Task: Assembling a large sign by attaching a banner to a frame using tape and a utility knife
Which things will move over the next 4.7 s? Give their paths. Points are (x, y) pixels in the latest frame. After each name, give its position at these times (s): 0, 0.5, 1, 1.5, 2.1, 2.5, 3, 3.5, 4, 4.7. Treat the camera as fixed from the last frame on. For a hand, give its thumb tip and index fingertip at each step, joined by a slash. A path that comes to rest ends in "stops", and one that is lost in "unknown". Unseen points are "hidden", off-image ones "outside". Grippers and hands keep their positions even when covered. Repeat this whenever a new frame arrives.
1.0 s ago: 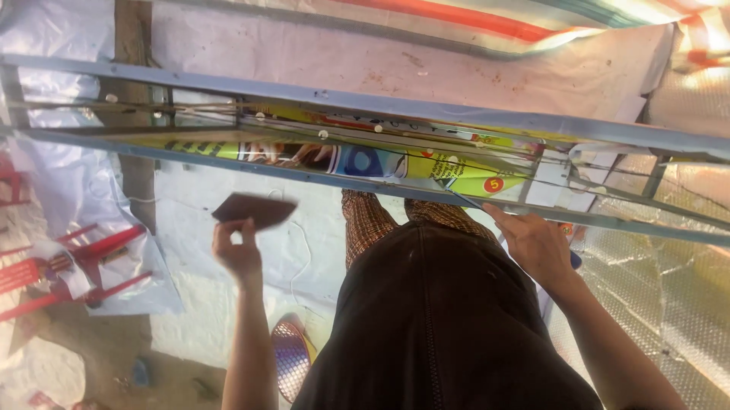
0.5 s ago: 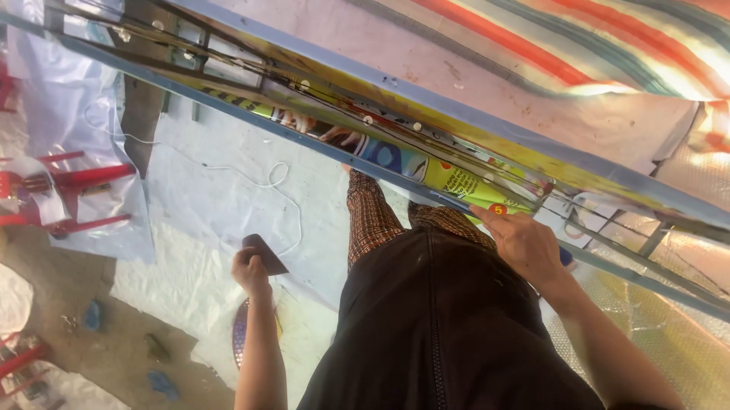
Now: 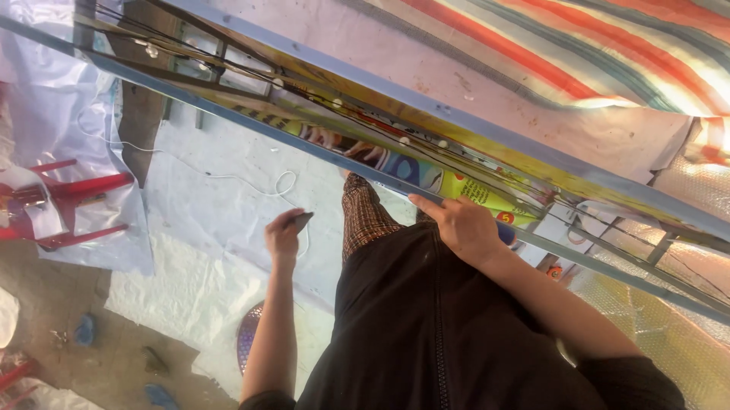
dark flat squeegee card: (299, 221) (297, 206) (302, 194) (301, 191) (301, 193) (302, 180) (330, 178) (350, 188) (309, 191) (315, 188)
blue-handled tool with metal shaft: (449, 212) (457, 219) (466, 231) (455, 225) (443, 227) (455, 228) (464, 227) (467, 227) (449, 223) (437, 218)
left hand: (295, 228)/(302, 211) (303, 167)/(303, 168) (305, 148)/(297, 167) (308, 147)/(301, 166) (309, 149)/(302, 168) (357, 174)/(368, 162) (385, 183)/(388, 177) (346, 155)/(359, 150) (319, 158)/(312, 166) (320, 144)/(316, 166)
right hand: (443, 215)/(411, 196) (447, 221)/(422, 202) (457, 230)/(425, 207) (452, 229)/(423, 205) (436, 224)/(409, 206) (452, 229)/(424, 203) (462, 228)/(434, 200) (465, 227)/(438, 201) (447, 225)/(416, 199) (429, 216)/(411, 199)

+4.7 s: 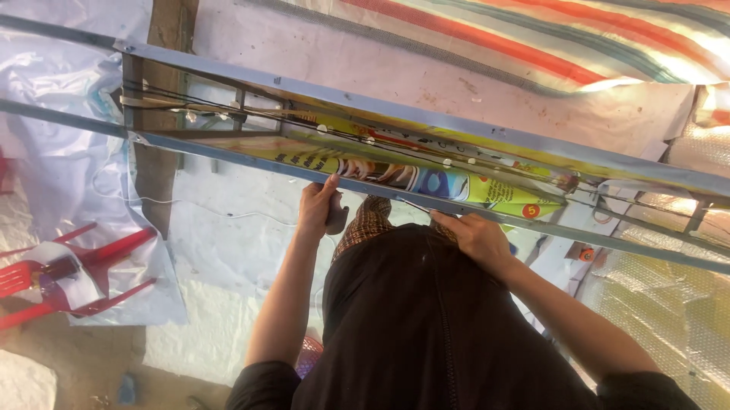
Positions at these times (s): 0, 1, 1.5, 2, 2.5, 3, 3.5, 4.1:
dark flat squeegee card: (336, 215) (339, 216) (346, 217) (358, 223) (397, 220) (368, 253) (272, 247) (305, 205)
blue-handled tool with metal shaft: (462, 225) (470, 232) (472, 233) (471, 225) (483, 227) stops
left hand: (335, 173)/(334, 194) (344, 188)/(341, 201) (349, 179)/(350, 191) (365, 202)/(354, 204) (399, 197)/(391, 201) (381, 231)/(375, 237) (295, 221)/(288, 217) (301, 168)/(303, 181)
right hand: (454, 225)/(433, 211) (465, 231)/(436, 215) (463, 232)/(439, 214) (463, 222)/(446, 207) (475, 224)/(464, 204) (469, 226)/(457, 210) (475, 231)/(443, 216) (480, 233)/(446, 217)

